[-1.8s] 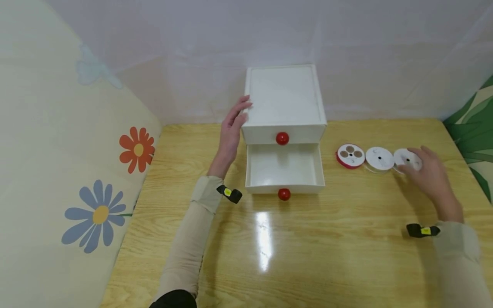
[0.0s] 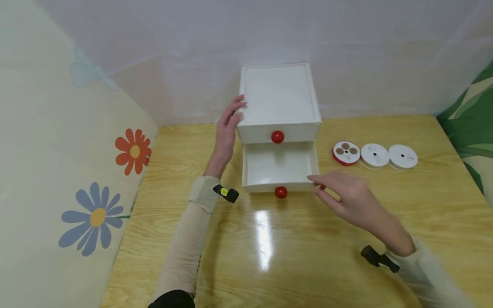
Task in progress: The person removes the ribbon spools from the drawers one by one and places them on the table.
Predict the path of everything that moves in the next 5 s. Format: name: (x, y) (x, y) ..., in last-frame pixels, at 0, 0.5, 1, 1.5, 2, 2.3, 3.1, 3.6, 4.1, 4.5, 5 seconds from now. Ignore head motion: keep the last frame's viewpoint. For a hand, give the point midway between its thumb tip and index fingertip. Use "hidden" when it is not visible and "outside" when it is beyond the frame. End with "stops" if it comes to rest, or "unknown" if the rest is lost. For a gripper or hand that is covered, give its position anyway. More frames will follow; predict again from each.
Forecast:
white middle drawer with red knob: (280, 172) (280, 172) (280, 172) (280, 172) (279, 168) (278, 162) (279, 154) (278, 150) stops
right hand: (302, 186) (279, 199) (270, 201) (271, 198) (268, 191) (268, 180) (268, 161) (268, 155) (274, 163) (271, 166) (268, 165)

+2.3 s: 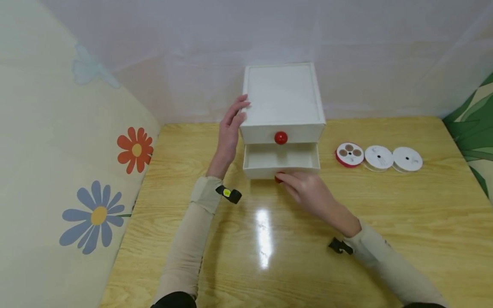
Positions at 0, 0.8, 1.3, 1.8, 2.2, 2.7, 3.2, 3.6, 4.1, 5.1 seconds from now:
white middle drawer with red knob: (281, 163) (282, 155) (281, 150) stops
white bottom drawer with red knob: hidden hidden (280, 162) (280, 162) (280, 162) (280, 162) (280, 162) (280, 162) (280, 167) (281, 180)
right hand: (271, 181) (271, 162) (270, 156) (276, 164) (273, 167) (270, 166) (270, 166) (270, 166) (269, 176) (274, 203)

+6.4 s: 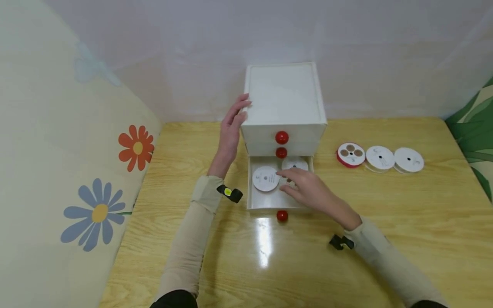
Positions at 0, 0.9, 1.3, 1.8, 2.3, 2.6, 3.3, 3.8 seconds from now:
white spool of pink ribbon: (265, 179) (264, 178) (264, 177) (262, 179) (266, 181) (279, 176) (326, 167) (341, 171)
right hand: (270, 182) (259, 183) (257, 183) (255, 182) (262, 180) (277, 176) (323, 167) (336, 170)

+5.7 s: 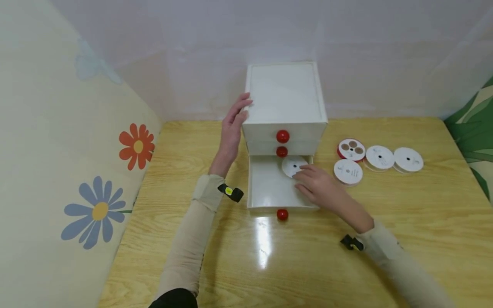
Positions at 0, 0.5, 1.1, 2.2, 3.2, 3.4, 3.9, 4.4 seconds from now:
white spool of pale yellow ribbon: (294, 167) (282, 182) (281, 182) (281, 180) (303, 169) (315, 168) (344, 163) (365, 167)
right hand: (287, 181) (278, 186) (275, 188) (273, 184) (298, 175) (310, 172) (339, 169) (360, 169)

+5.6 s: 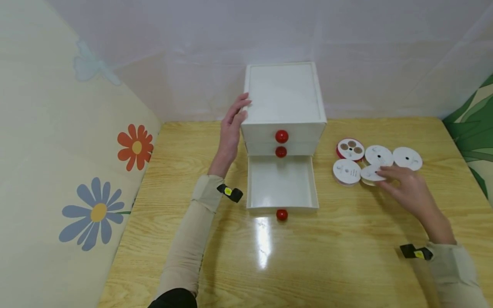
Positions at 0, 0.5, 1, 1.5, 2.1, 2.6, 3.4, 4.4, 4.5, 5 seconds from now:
white bottom drawer with red knob: (281, 186) (281, 186) (281, 186) (281, 186) (281, 186) (281, 186) (282, 186) (281, 176) (280, 173) (280, 165)
right hand: (370, 179) (368, 188) (368, 190) (366, 189) (351, 181) (318, 198) (279, 221) (269, 197) (269, 192) (268, 174)

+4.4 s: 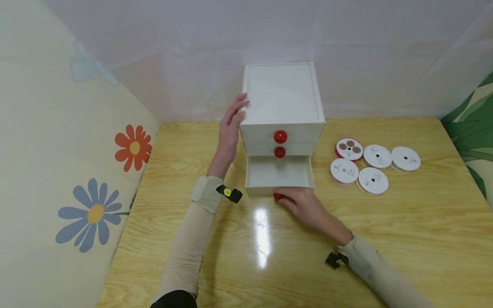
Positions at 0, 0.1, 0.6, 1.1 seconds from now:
white bottom drawer with red knob: (280, 176) (279, 173) (279, 165) (279, 163)
right hand: (268, 197) (268, 192) (266, 174) (269, 168)

